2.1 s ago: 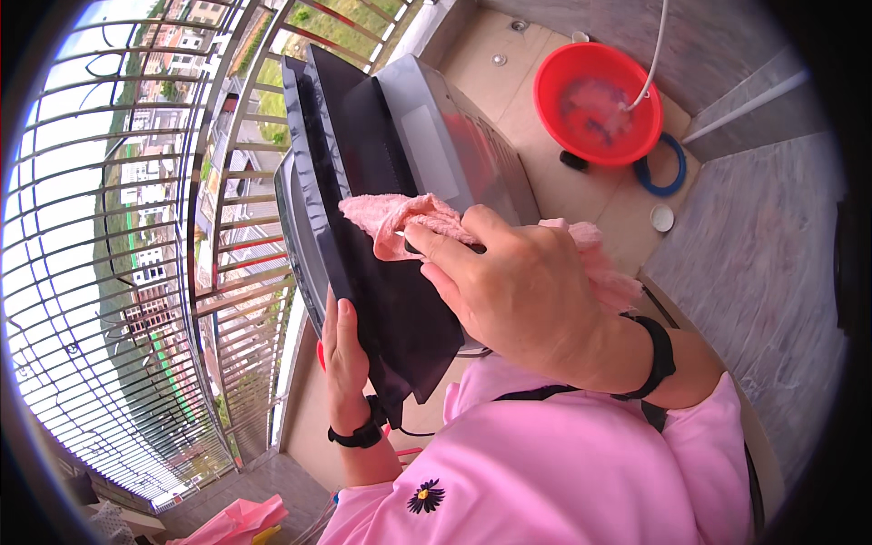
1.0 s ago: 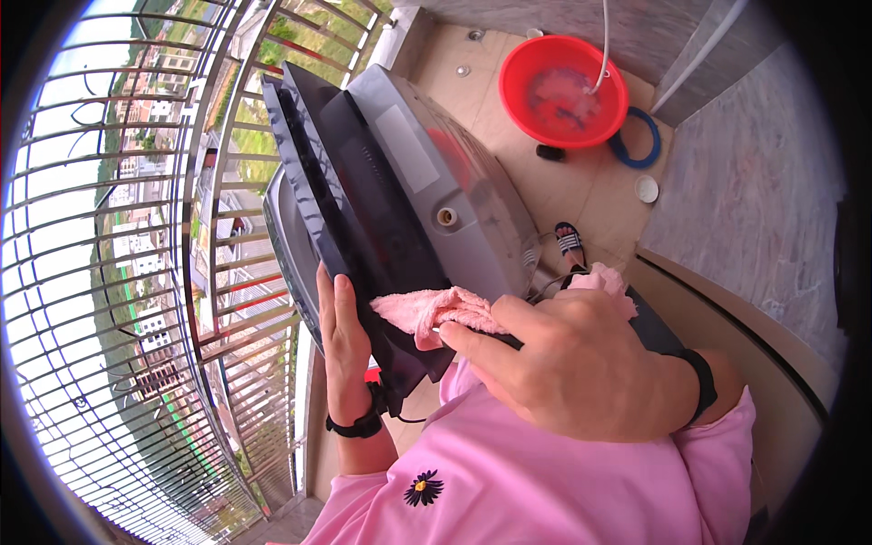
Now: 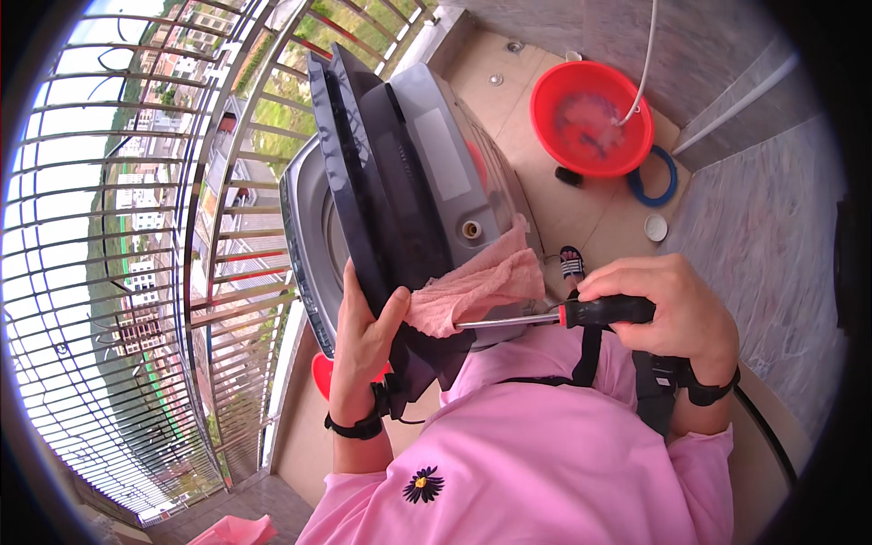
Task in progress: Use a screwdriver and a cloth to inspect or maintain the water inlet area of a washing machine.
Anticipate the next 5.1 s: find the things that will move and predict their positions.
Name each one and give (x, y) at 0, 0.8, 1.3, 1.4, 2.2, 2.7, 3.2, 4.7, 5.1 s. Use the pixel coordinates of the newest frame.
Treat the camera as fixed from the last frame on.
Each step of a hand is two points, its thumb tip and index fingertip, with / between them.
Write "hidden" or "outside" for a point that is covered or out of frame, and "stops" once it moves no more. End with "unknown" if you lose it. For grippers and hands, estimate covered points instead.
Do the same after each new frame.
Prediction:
pink cloth: (477, 283) (482, 282) (480, 288) (481, 289) (486, 286) (482, 284) (477, 283) (524, 302) (539, 291)
screwdriver with black and red handle: (561, 316) (483, 331) (478, 343) (471, 342) (460, 319) (456, 333) (482, 336) (520, 374) (520, 351)
dark folding washing machine lid: (381, 218) (385, 222) (383, 223) (384, 222) (387, 226) (390, 226) (384, 223) (400, 235) (412, 229)
left hand: (395, 291)/(368, 254) (359, 278)/(365, 246) (364, 271)/(367, 238) (365, 271)/(369, 239) (368, 262)/(373, 234) (366, 267)/(371, 238) (365, 272)/(352, 247) (373, 268)/(355, 249) (377, 265)/(378, 246)
right hand: (611, 331)/(590, 297) (521, 367)/(501, 333) (524, 385)/(501, 348) (515, 387)/(493, 345) (472, 381)/(478, 330) (473, 383)/(477, 341) (514, 369)/(501, 337) (556, 388)/(537, 372) (553, 366)/(539, 347)

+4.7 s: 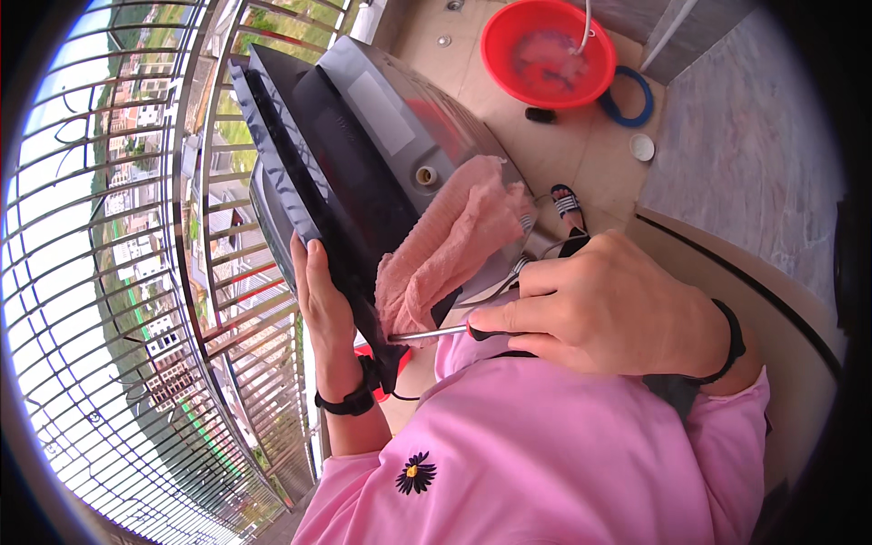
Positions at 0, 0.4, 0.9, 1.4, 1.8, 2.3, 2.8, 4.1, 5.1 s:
pink cloth: (452, 238) (481, 225) (475, 217) (463, 208) (446, 188) (413, 182) (420, 191) (369, 148) (375, 87)
screwdriver with black and red handle: (467, 328) (470, 301) (497, 271) (465, 258) (421, 249) (406, 219) (448, 198) (358, 191) (352, 114)
dark folding washing machine lid: (334, 204) (346, 196) (343, 194) (335, 199) (322, 189) (331, 170) (323, 163) (310, 171) (332, 178)
left hand: (307, 243)/(298, 231) (310, 240)/(317, 222) (307, 251)/(319, 232) (301, 265)/(333, 255) (306, 260)/(315, 238) (376, 272)/(294, 240) (365, 267)/(299, 228) (367, 294)/(288, 233) (365, 291)/(298, 239)
right hand: (519, 340)/(491, 323) (520, 313)/(495, 292) (529, 281)/(505, 256) (508, 278)/(484, 245) (476, 262)/(438, 234) (463, 217)/(441, 196) (494, 202)/(463, 175) (414, 215)/(373, 170) (385, 141)/(369, 106)

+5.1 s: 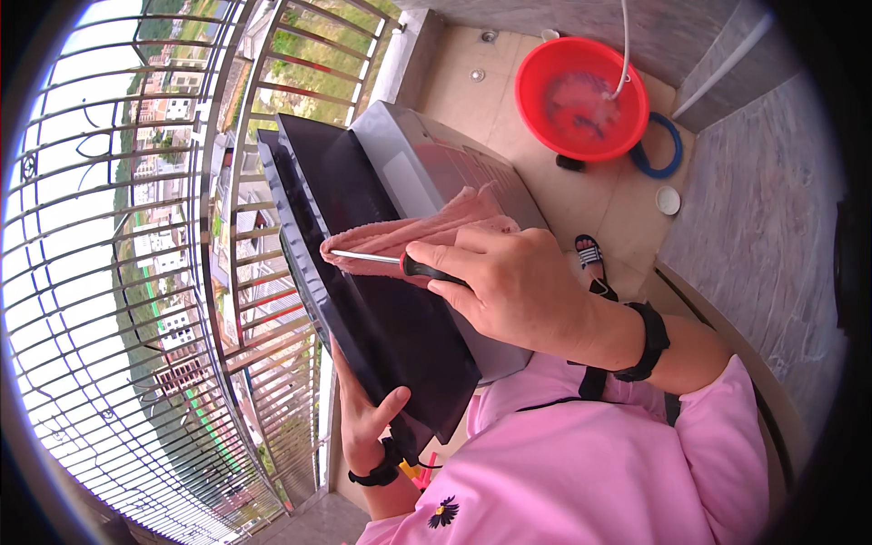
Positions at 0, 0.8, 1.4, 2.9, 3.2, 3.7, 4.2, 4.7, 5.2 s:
pink cloth: (425, 232) (409, 252) (406, 261) (411, 238) (402, 229) (405, 189) (391, 186) (428, 310) (424, 381)
screwdriver with black and red handle: (403, 262) (344, 298) (340, 308) (408, 259) (424, 258) (410, 224) (402, 190) (399, 324) (411, 390)
dark folding washing machine lid: (375, 279) (342, 294) (339, 297) (367, 290) (359, 274) (358, 266) (359, 264) (357, 280) (362, 294)
left hand: (409, 393)/(342, 331) (404, 385)/(326, 315) (402, 390)/(322, 325) (402, 396)/(336, 324) (400, 395)/(325, 328) (394, 399)/(333, 338) (396, 394)/(337, 336) (406, 392)/(336, 328) (373, 365)/(334, 326)
right hand: (435, 293)/(419, 255) (393, 350)/(358, 296) (382, 364)/(353, 311) (440, 271)/(417, 247) (462, 290)/(435, 255) (442, 254)/(420, 219) (421, 218)/(413, 185) (459, 343)/(414, 311) (449, 426)/(422, 384)

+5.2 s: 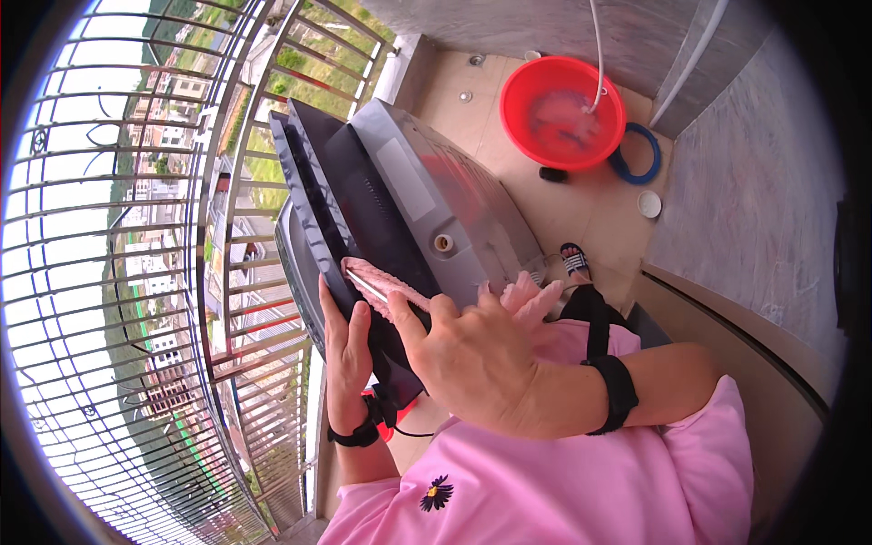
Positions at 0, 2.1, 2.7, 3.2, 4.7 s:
pink cloth: (402, 293) (449, 295) (453, 207) (439, 210) (430, 269)
screwdriver with black and red handle: (390, 302) (457, 277) (454, 193) (411, 221) (433, 256)
dark folding washing machine lid: (352, 238) (373, 267) (370, 227) (353, 219) (365, 239)
right hand: (426, 346)/(400, 295) (468, 302)/(462, 270) (471, 205)/(465, 194) (441, 240)/(427, 224) (456, 267)/(447, 243)

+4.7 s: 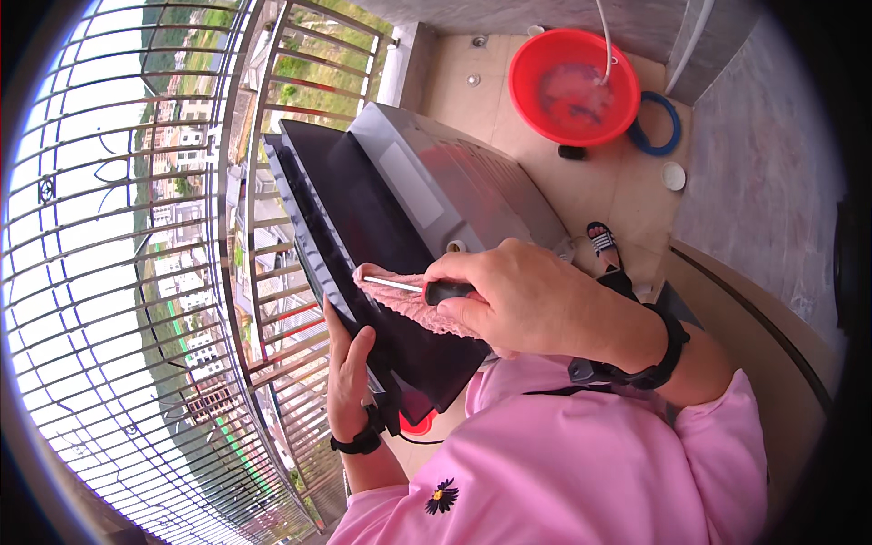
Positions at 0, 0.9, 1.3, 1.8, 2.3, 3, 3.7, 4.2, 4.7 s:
pink cloth: (422, 305) (416, 122) (393, 137) (401, 160) (400, 163) (428, 194) (341, 210) (358, 167) (371, 164)
screwdriver with black and red handle: (425, 290) (295, 133) (278, 144) (285, 150) (284, 147) (306, 189) (328, 193) (335, 188) (308, 191)
dark folding washing machine lid: (365, 262) (351, 235) (344, 241) (340, 241) (340, 243) (334, 238) (344, 240) stops
left hand: (364, 329)/(333, 293) (293, 196)/(278, 192) (305, 203)/(287, 185) (306, 214)/(286, 188) (304, 207)/(280, 183) (278, 207)/(278, 198) (292, 199)/(274, 186) (295, 208)/(270, 196) (279, 206)/(272, 198)
right hand: (450, 301)/(441, 273) (310, 153)/(303, 131) (293, 176)/(296, 151) (297, 182)/(295, 149) (294, 177)/(297, 149) (331, 227)/(319, 181) (360, 216)/(338, 183) (367, 214)/(360, 183) (331, 216)/(322, 178)

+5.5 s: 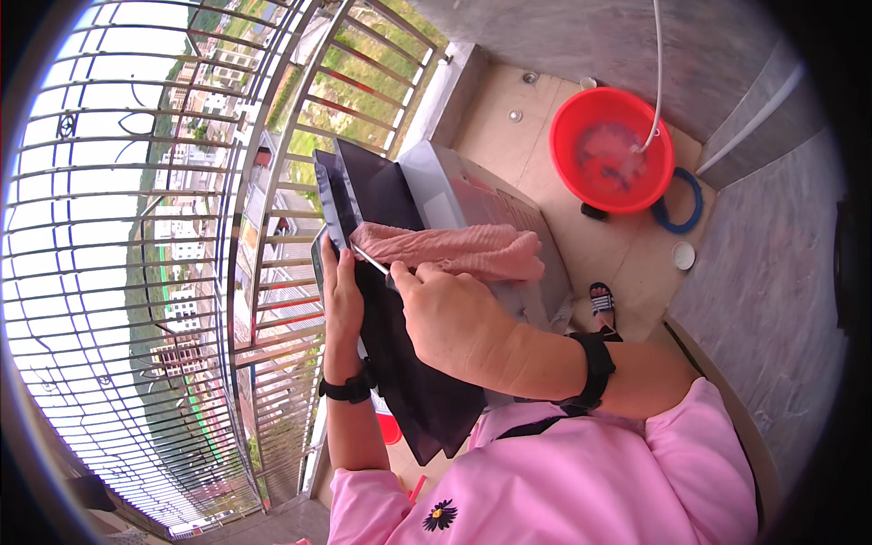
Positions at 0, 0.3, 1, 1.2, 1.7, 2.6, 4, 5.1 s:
pink cloth: (452, 248) (447, 242) (449, 238) (418, 234) (423, 228) (464, 250) (416, 210) (386, 238)
screwdriver with black and red handle: (388, 274) (378, 259) (398, 270) (408, 257) (459, 178) (477, 206) (440, 239) (399, 225)
dark folding washing machine lid: (391, 300) (385, 299) (393, 296) (394, 295) (395, 278) (407, 275) (367, 277) (365, 282)
left hand: (343, 248)/(334, 227) (339, 250)/(330, 230) (343, 247)/(331, 226) (346, 247)/(331, 226) (362, 243)/(334, 222) (386, 252)/(331, 217) (377, 276)/(380, 252) (352, 283)/(317, 245)
right hand: (411, 318)/(404, 271) (400, 296)/(394, 257) (424, 302)/(415, 262) (444, 285)/(426, 256) (454, 235)/(454, 204) (464, 249)/(455, 240) (456, 273)/(449, 234) (412, 243)/(393, 214)

